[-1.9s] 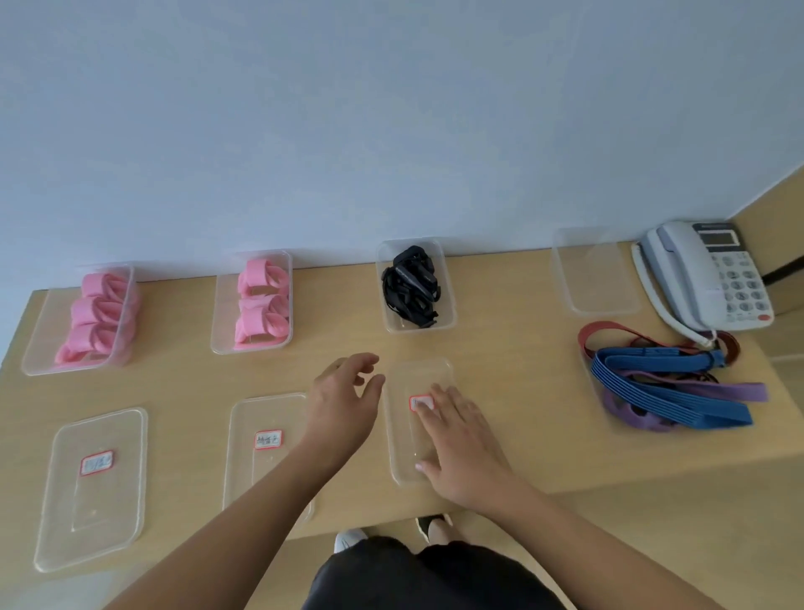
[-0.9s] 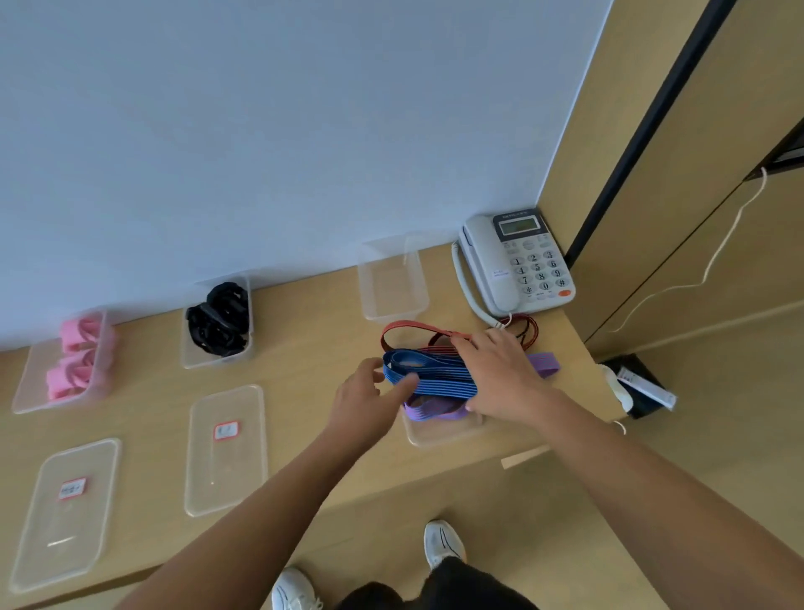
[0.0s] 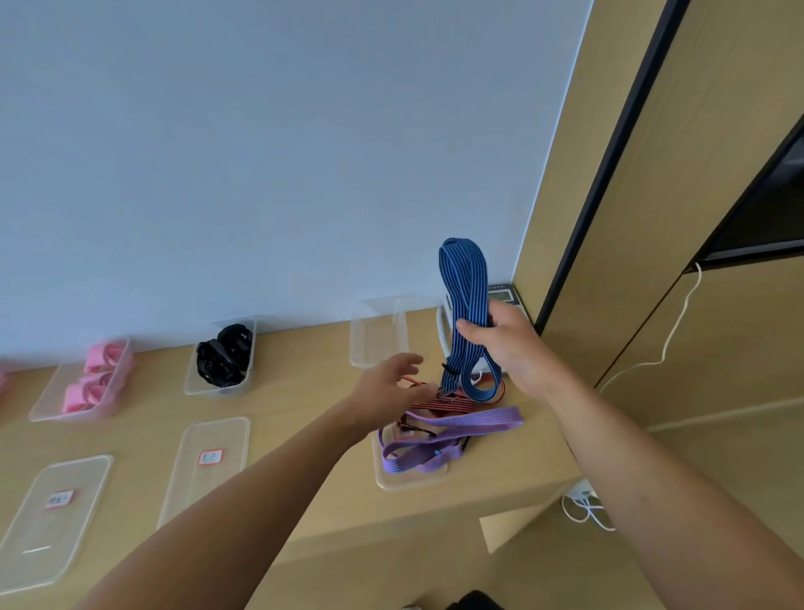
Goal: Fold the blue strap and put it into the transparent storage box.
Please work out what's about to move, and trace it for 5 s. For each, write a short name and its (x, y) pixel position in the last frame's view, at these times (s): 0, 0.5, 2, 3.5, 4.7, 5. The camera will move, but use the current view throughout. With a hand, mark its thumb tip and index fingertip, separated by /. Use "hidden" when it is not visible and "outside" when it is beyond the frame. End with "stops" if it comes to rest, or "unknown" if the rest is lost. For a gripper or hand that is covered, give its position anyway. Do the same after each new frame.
blue striped strap with hooks: (467, 314) (483, 290) outside (9, 603) (149, 479) (152, 540)
left hand: (436, 385)/(424, 357) (396, 350)/(397, 358) unknown
right hand: (459, 323)/(455, 320) (480, 282)/(470, 279) unknown

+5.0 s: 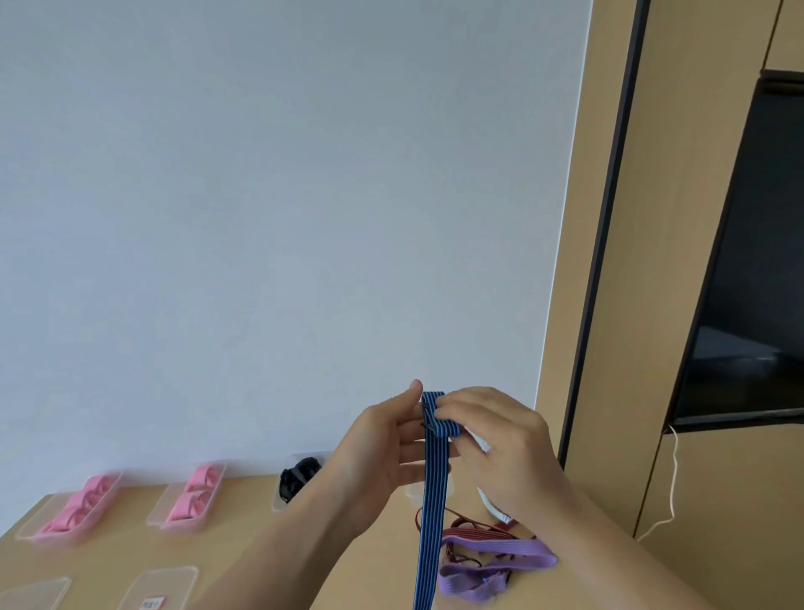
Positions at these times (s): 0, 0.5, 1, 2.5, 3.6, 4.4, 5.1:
left hand: (423, 385)/(457, 416) (424, 407)/(455, 419) (420, 411)/(435, 417) (419, 398)/(452, 412) (427, 412)/(467, 441) (432, 424)/(459, 431) (418, 425)/(456, 460)
right hand: (462, 416)/(441, 405) (439, 438)/(443, 421) (429, 430)/(423, 399) (441, 437)/(430, 422) (453, 424)/(450, 395) (434, 451)/(433, 400) (441, 425)/(454, 395)

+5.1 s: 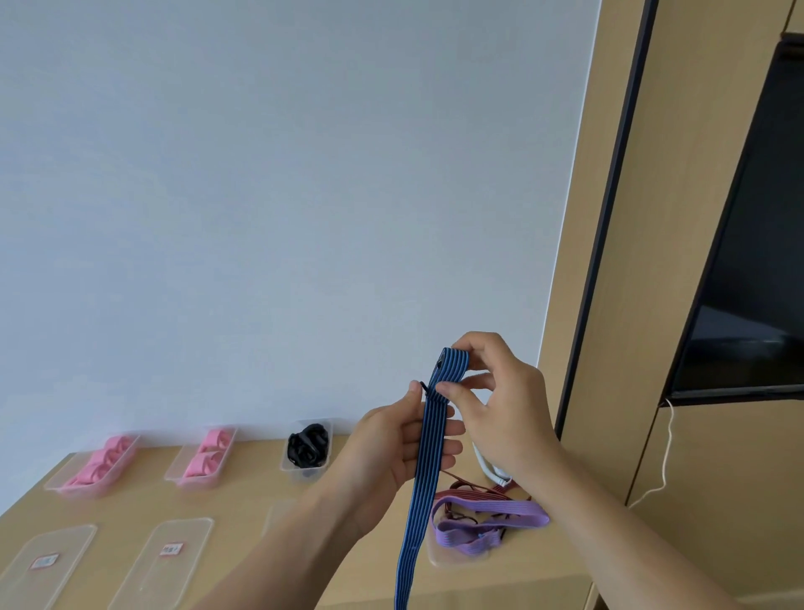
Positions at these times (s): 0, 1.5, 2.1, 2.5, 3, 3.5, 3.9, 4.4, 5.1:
blue striped strap with hooks: (438, 402) (432, 409) (421, 429) (412, 428) (428, 427) (434, 406) (417, 428) (425, 438) (442, 419)
left hand: (418, 382)/(454, 416) (419, 386)/(455, 411) (411, 377)/(440, 404) (406, 383)/(436, 403) (433, 396)/(446, 419) (416, 387)/(451, 428) (409, 380)/(436, 405) (434, 428)/(431, 409) (422, 387)/(460, 437)
right hand: (440, 382)/(452, 353) (437, 397)/(445, 360) (441, 430)/(419, 397) (420, 432)/(416, 416) (429, 422)/(423, 384) (440, 394)/(441, 360) (427, 415)/(419, 412) (419, 465)/(410, 394) (444, 422)/(434, 375)

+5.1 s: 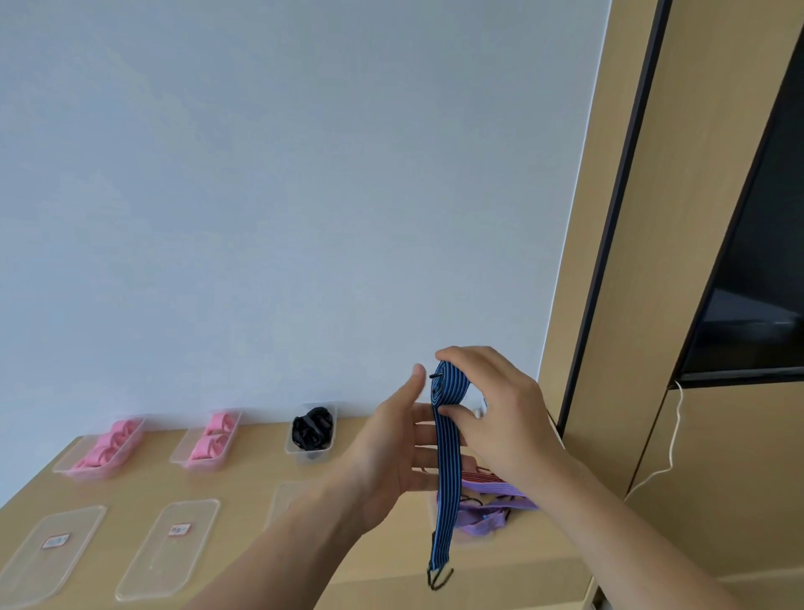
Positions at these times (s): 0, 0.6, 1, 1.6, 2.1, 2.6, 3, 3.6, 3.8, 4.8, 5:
blue striped strap with hooks: (447, 402) (419, 417) (428, 422) (440, 405) (436, 390) (416, 436) (383, 452) (344, 454) (341, 455) (372, 477) (401, 450)
left hand: (425, 370)/(465, 421) (419, 374)/(434, 389) (431, 402)/(450, 389) (423, 391)/(459, 418) (417, 376)/(448, 403) (410, 386)/(431, 415) (396, 434)/(395, 427) (351, 437)/(343, 410) (353, 445)/(343, 413) (381, 472)/(380, 453) (404, 448)/(410, 437)
right hand: (448, 406)/(438, 357) (419, 437)/(409, 409) (427, 429)/(431, 367) (441, 406)/(451, 356) (434, 398)/(446, 355) (409, 458)/(420, 444) (387, 499)/(405, 441) (356, 517)/(354, 486) (347, 505)/(349, 479) (377, 463)/(367, 467) (399, 458)/(407, 440)

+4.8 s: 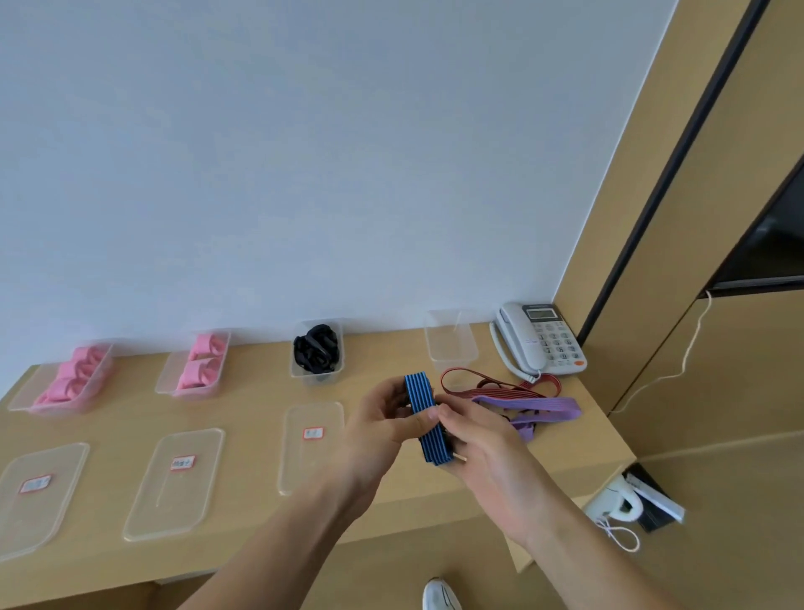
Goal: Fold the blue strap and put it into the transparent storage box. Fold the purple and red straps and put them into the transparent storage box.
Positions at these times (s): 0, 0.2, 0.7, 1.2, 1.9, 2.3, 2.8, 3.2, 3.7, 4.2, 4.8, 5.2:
blue striped strap with hooks: (427, 419) (449, 378) (462, 339) (455, 324) (443, 319) (445, 321) (449, 328) stops
purple striped strap with hooks: (525, 413) (525, 413) (525, 413) (525, 413) (525, 413) (525, 413) (525, 413) (525, 413) (504, 418) (513, 358) (596, 369) (586, 347)
left hand: (436, 413)/(428, 388) (454, 379)/(454, 364) (475, 340)/(467, 337) (446, 322)/(451, 325) (431, 333)/(424, 328) (427, 341)/(427, 334) (433, 342)/(428, 335) (474, 397)/(464, 388) (477, 419)/(480, 411) (498, 351)/(500, 343) (483, 398)/(495, 390) (532, 422)/(538, 422)
right hand: (439, 406)/(419, 407) (451, 392)/(449, 368) (458, 350)/(464, 324) (453, 336)/(456, 306) (446, 331)/(450, 321) (450, 339)/(458, 338) (474, 341)/(480, 339) (513, 433)/(512, 413) (527, 440)/(524, 426) (541, 379)/(543, 376) (589, 350)/(579, 343) (573, 322)/(568, 309)

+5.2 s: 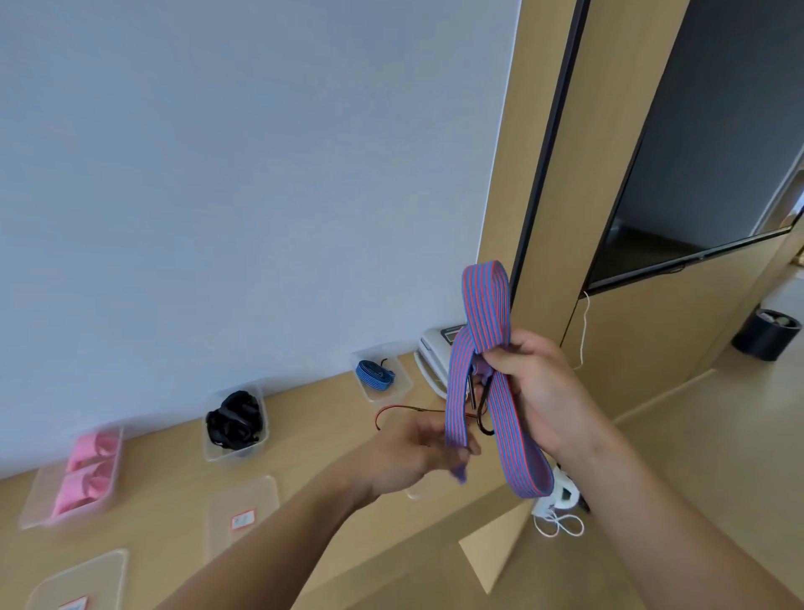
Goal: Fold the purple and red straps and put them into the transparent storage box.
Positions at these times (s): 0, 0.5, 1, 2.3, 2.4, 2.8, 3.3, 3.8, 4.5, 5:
purple striped strap with hooks: (492, 375) (456, 442) (487, 386) (487, 372) (488, 375) (490, 375) (485, 368) (479, 392) (461, 394) (465, 380)
left hand: (461, 455)/(466, 454) (432, 338)/(440, 330) (471, 325)/(475, 336) (483, 345)/(488, 332) (490, 344)/(478, 325) (511, 383)/(497, 358) (479, 353)/(490, 369) (456, 345)/(476, 361) (453, 356)/(464, 348) (468, 341)/(465, 349)
right hand: (477, 354)/(470, 345) (490, 448)/(478, 413) (508, 362)/(493, 351) (499, 358)/(487, 301) (497, 337)/(486, 320) (486, 341)/(492, 332) (490, 319)/(495, 306) (481, 342)/(485, 336) (483, 372)/(473, 363) (474, 345)/(473, 334)

